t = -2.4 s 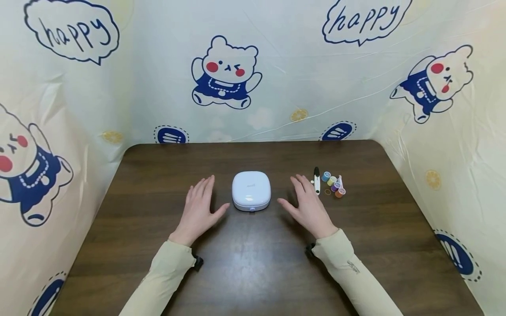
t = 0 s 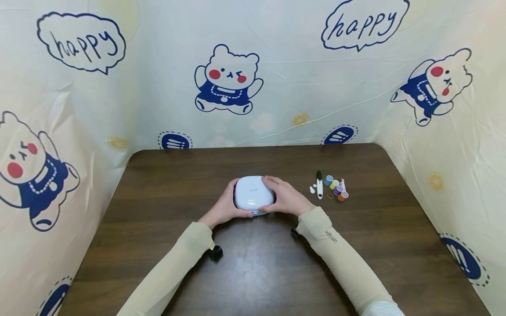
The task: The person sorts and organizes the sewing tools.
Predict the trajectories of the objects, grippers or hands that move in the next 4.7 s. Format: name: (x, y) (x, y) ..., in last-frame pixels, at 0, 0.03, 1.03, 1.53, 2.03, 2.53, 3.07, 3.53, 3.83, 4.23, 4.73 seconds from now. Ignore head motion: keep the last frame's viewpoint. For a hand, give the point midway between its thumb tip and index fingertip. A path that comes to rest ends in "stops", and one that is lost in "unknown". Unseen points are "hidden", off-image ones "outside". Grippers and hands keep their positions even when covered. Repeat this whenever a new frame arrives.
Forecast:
right hand: (253, 194) (253, 194) (255, 191) (261, 181) (263, 170) (263, 166) (262, 164) (261, 164) (261, 163) (262, 163) (263, 178)

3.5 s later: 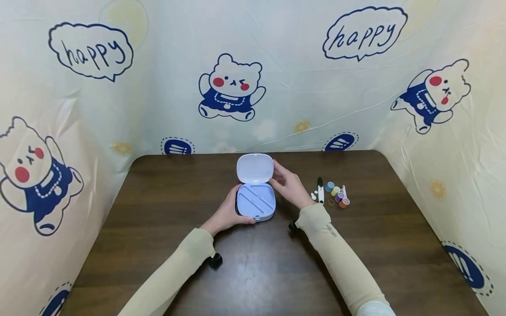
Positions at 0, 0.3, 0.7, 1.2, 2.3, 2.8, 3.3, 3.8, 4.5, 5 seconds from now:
blue divided insert tray: (256, 201) (256, 201) (256, 201) (256, 201) (256, 201) (257, 201) (257, 201) (262, 201) (283, 198) (294, 193)
right hand: (263, 170) (263, 169) (264, 169) (265, 183) (254, 206) (254, 206) (254, 205) (260, 204) (281, 202) (292, 197)

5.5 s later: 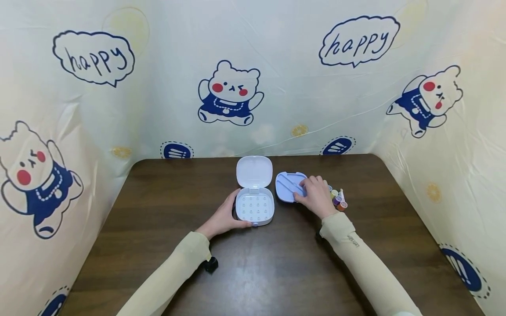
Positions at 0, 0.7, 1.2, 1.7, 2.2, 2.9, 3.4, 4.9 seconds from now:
blue divided insert tray: (293, 187) (290, 179) stops
right hand: (290, 191) (288, 182) (286, 180) (286, 181) (286, 181) (288, 180) (289, 184) (315, 196)

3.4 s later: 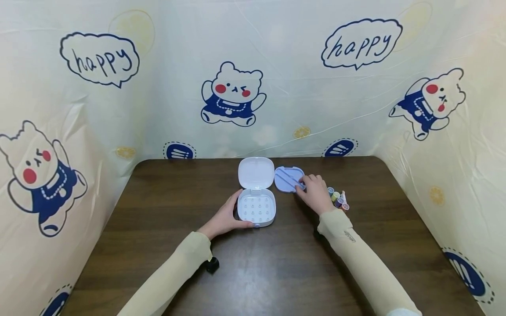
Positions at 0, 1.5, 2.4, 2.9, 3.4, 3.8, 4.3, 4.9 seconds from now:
right hand: (291, 185) (317, 197) (335, 202) (337, 206) stops

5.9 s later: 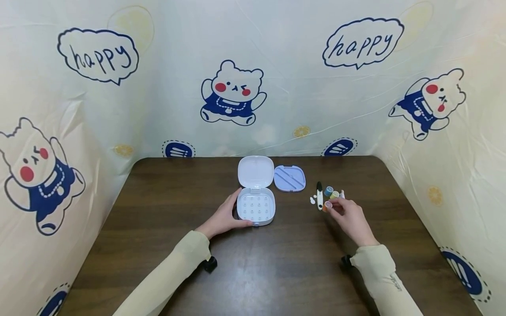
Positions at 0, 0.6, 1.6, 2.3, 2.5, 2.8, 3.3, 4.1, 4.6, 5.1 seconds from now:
orange thread spool: (327, 206) (315, 205) (296, 202) (282, 198) (278, 195) (271, 194) (267, 195) stops
right hand: (320, 207) (309, 205) (289, 202) (274, 198) (269, 196) (263, 194) (259, 195) (258, 196) (258, 195) (263, 196)

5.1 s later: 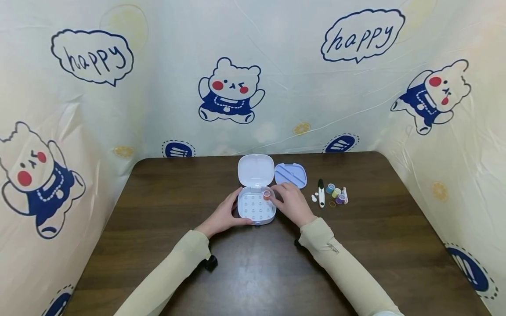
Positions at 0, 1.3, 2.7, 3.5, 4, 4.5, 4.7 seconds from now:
right hand: (263, 195) (301, 197) (336, 195) stops

